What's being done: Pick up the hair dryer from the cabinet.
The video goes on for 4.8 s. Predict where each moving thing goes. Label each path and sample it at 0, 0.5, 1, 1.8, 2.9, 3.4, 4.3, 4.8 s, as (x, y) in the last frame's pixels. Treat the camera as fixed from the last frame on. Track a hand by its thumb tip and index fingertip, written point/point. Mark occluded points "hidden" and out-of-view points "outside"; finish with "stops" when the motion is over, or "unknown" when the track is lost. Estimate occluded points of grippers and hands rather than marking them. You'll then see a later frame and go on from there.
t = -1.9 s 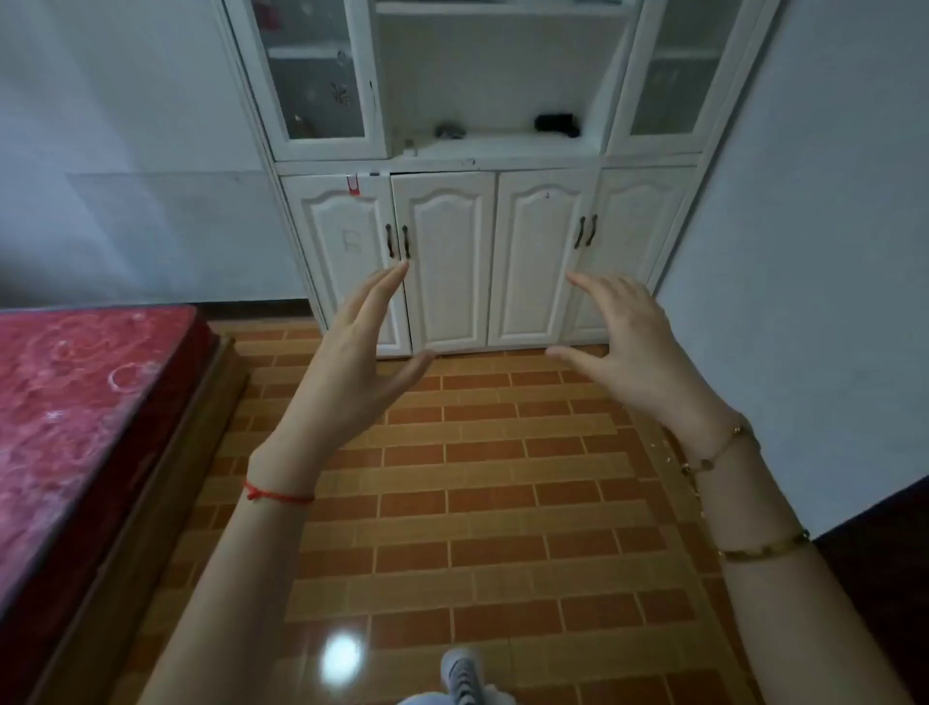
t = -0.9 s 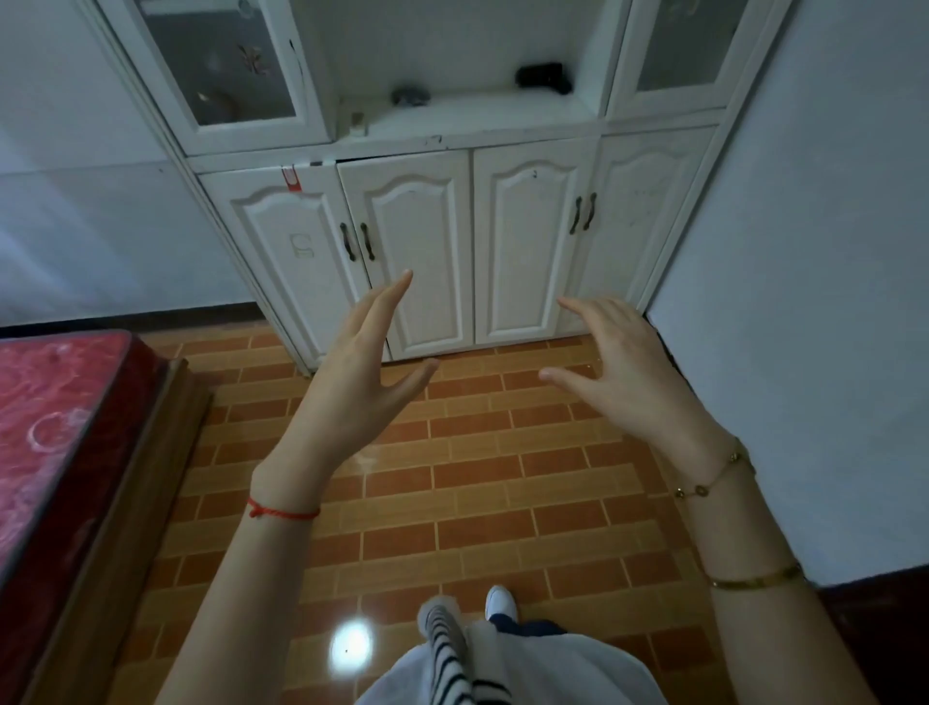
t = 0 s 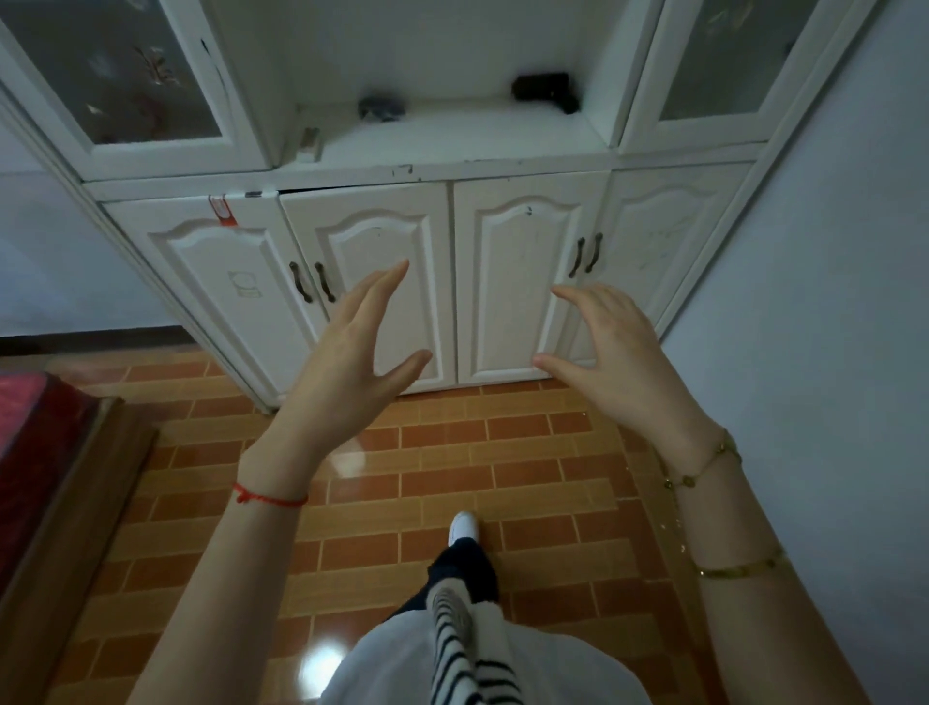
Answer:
black handheld hair dryer: (547, 89) (547, 89) (547, 89) (547, 89) (546, 83) (548, 92) (515, 64) (509, 52)
left hand: (428, 353)/(402, 259) (448, 198)/(433, 128) (458, 158)/(448, 102) (486, 99)/(473, 58) (484, 86)/(472, 59) (485, 83)/(477, 62) (489, 44)/(474, 63) (480, 27)/(478, 38)
right hand: (534, 352)/(556, 281) (520, 196)/(541, 152) (515, 161)/(531, 126) (532, 91)/(540, 63) (548, 90)/(565, 81) (560, 102)/(569, 103) (529, 80)/(536, 64) (520, 55)/(524, 57)

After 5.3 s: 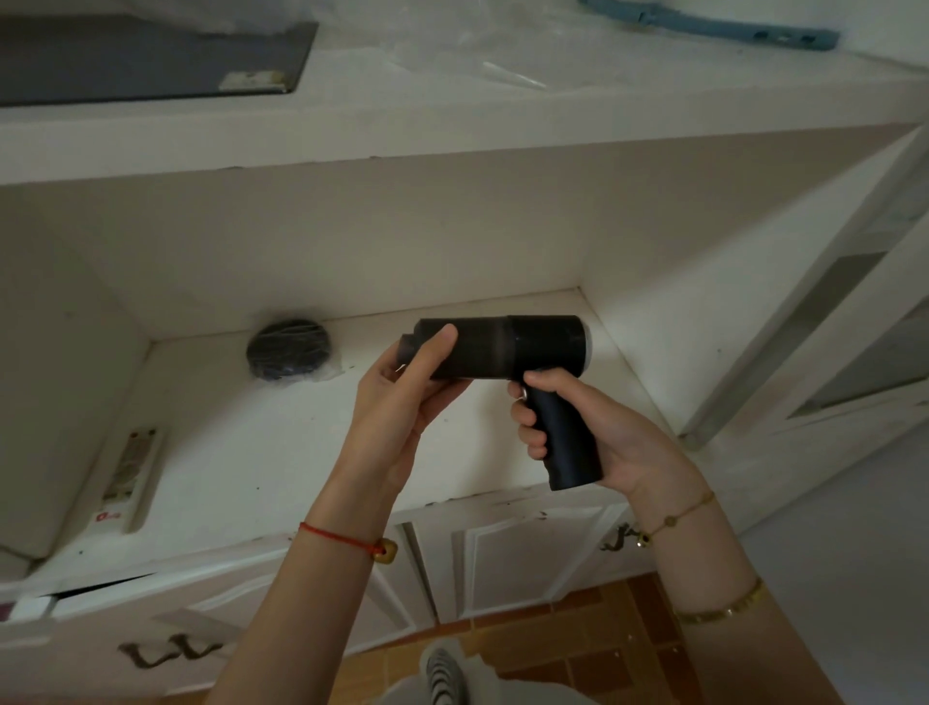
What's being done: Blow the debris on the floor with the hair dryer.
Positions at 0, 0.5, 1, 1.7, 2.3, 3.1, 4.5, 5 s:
black handheld hair dryer: (520, 353) (583, 375) (841, 505) outside outside outside (671, 679) (649, 670)
left hand: (449, 336)/(452, 333) (510, 349)/(517, 348) (730, 444)/(727, 440) outside outside (729, 658)/(721, 653) (615, 655)/(614, 633) (608, 680)/(608, 633)
right hand: (517, 383)/(515, 400) (571, 404)/(567, 420) (787, 532)/(779, 548) outside outside (747, 697)/outside (662, 669)/(663, 674) (636, 665)/(644, 670)

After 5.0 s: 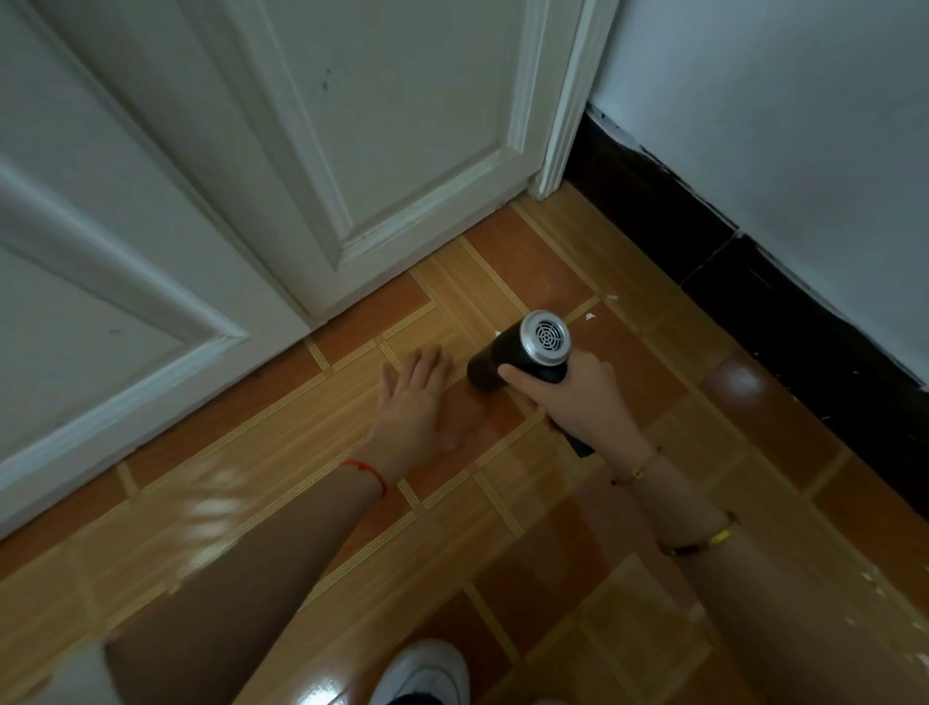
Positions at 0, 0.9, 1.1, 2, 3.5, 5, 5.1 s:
black handheld hair dryer: (525, 353) (542, 317) (577, 305) (660, 284) (742, 468) outside outside
left hand: (469, 433)/(446, 348) (469, 434)/(446, 348) (482, 420)/(453, 342) (555, 429)/(540, 345) (606, 490)/(610, 391) (796, 658)/(864, 564) (799, 650)/(862, 557)
right hand: (503, 368)/(526, 372) (518, 334)/(542, 317) (547, 321)/(576, 300) (630, 297)/(655, 292) (717, 481)/(745, 450) outside outside

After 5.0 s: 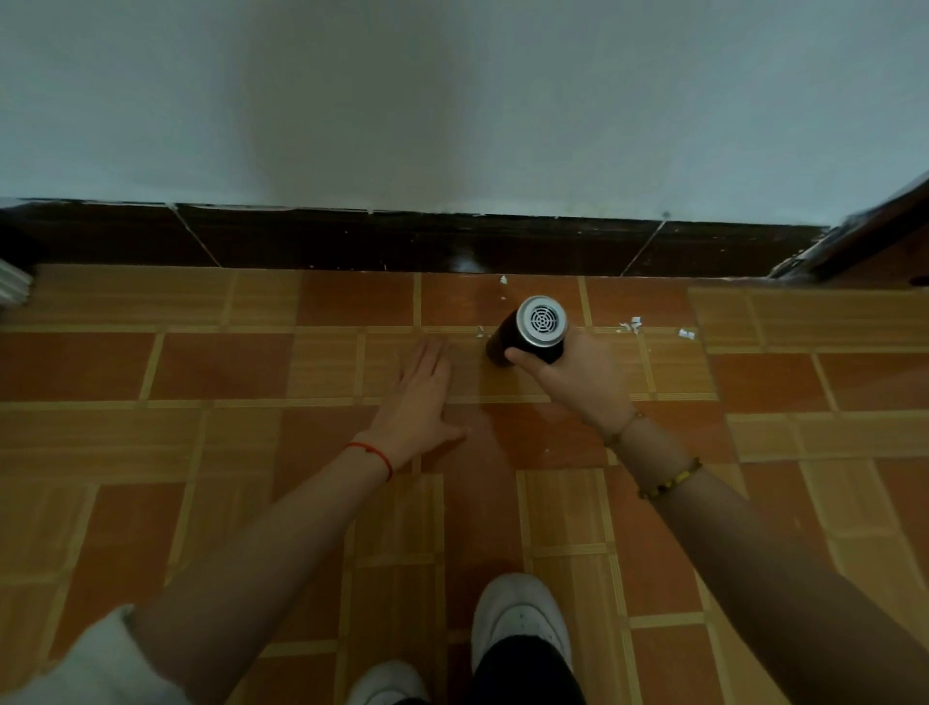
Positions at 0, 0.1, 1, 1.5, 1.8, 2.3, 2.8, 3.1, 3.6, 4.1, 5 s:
black handheld hair dryer: (530, 331) (529, 319) (538, 259) (578, 313) (584, 326) (604, 350) (602, 343) (602, 294) (677, 315) (706, 317) (757, 326)
left hand: (471, 428)/(450, 339) (469, 421)/(449, 335) (467, 403)/(447, 325) (500, 412)/(483, 333) (509, 419)/(493, 338) (517, 427)/(507, 345) (520, 431)/(510, 348) (516, 427)/(506, 346) (534, 431)/(523, 349) (558, 437)/(552, 355) (590, 428)/(589, 347)
right hand: (507, 351)/(535, 326) (506, 336)/(536, 307) (511, 270)/(540, 254) (560, 330)/(580, 316) (566, 346)/(588, 326) (589, 366)/(603, 348) (585, 364)/(601, 342) (576, 308)/(604, 284) (649, 322)/(675, 323) (677, 322)/(698, 335) (724, 328)/(747, 342)

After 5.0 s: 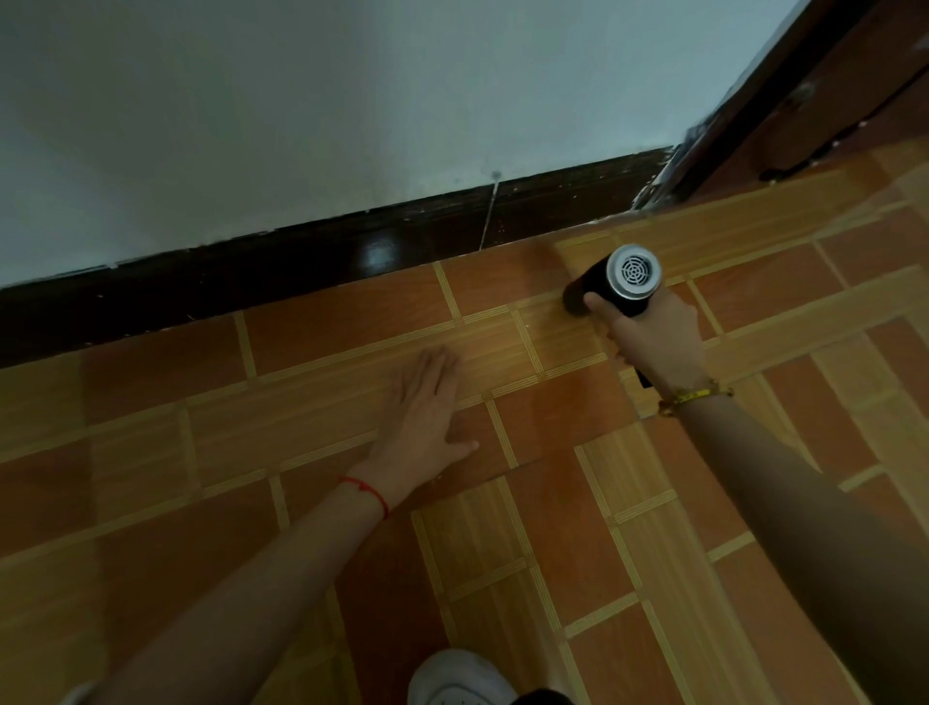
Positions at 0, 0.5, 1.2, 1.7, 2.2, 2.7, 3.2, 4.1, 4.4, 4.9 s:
black handheld hair dryer: (617, 282) (599, 341) (713, 392) (675, 413) (534, 419) (457, 453) (293, 415) outside outside outside
left hand: (479, 437)/(456, 347) (504, 449)/(476, 360) (564, 485)/(546, 383) (556, 486)/(535, 384) (465, 508)/(420, 397) (393, 525)/(336, 419) (259, 554)/(158, 478) outside outside outside
right hand: (581, 296)/(614, 297) (575, 360)/(597, 349) (689, 406)/(705, 423) (653, 432)/(670, 425) (511, 449)/(536, 421) (442, 495)/(445, 435) (280, 459)/(299, 403) outside outside outside

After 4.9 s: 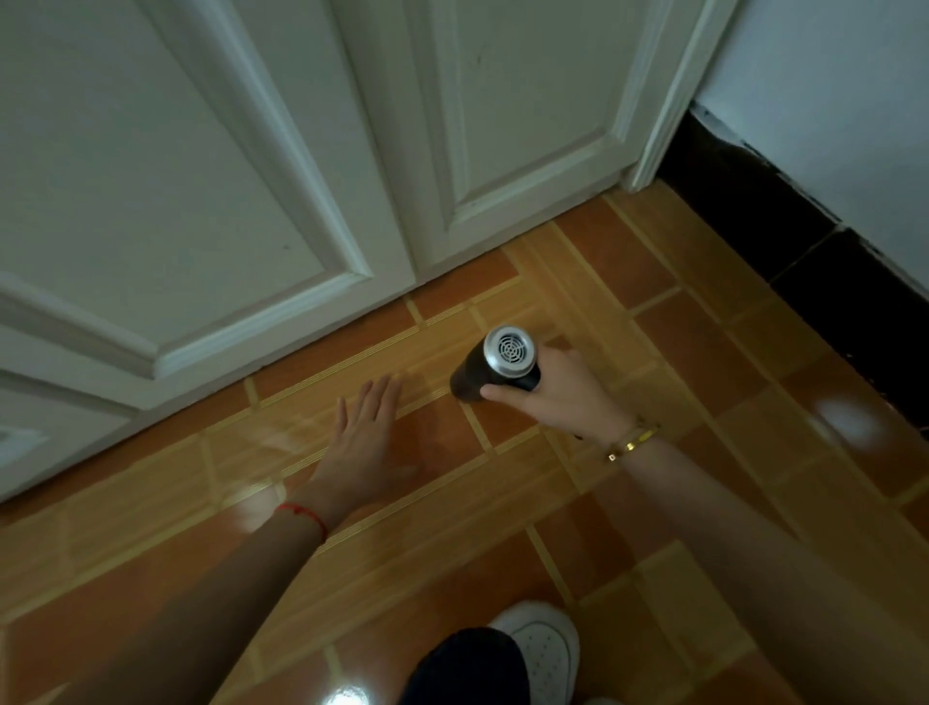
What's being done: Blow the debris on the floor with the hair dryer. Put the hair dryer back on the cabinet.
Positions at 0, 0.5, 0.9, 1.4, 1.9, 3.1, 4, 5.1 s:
black handheld hair dryer: (498, 363) (439, 329) (575, 294) (681, 351) (808, 404) (836, 441) outside hidden
left hand: (427, 461)/(398, 369) (393, 460)/(359, 373) (443, 439)/(415, 351) (573, 430)/(555, 334) (673, 409)/(638, 358) (775, 395)/(768, 398) outside/(912, 297) unknown
right hand: (483, 394)/(495, 361) (418, 356)/(440, 324) (549, 313)/(573, 295) (659, 368)/(681, 378) (796, 401)/(776, 426) (854, 438)/(802, 467) outside unknown

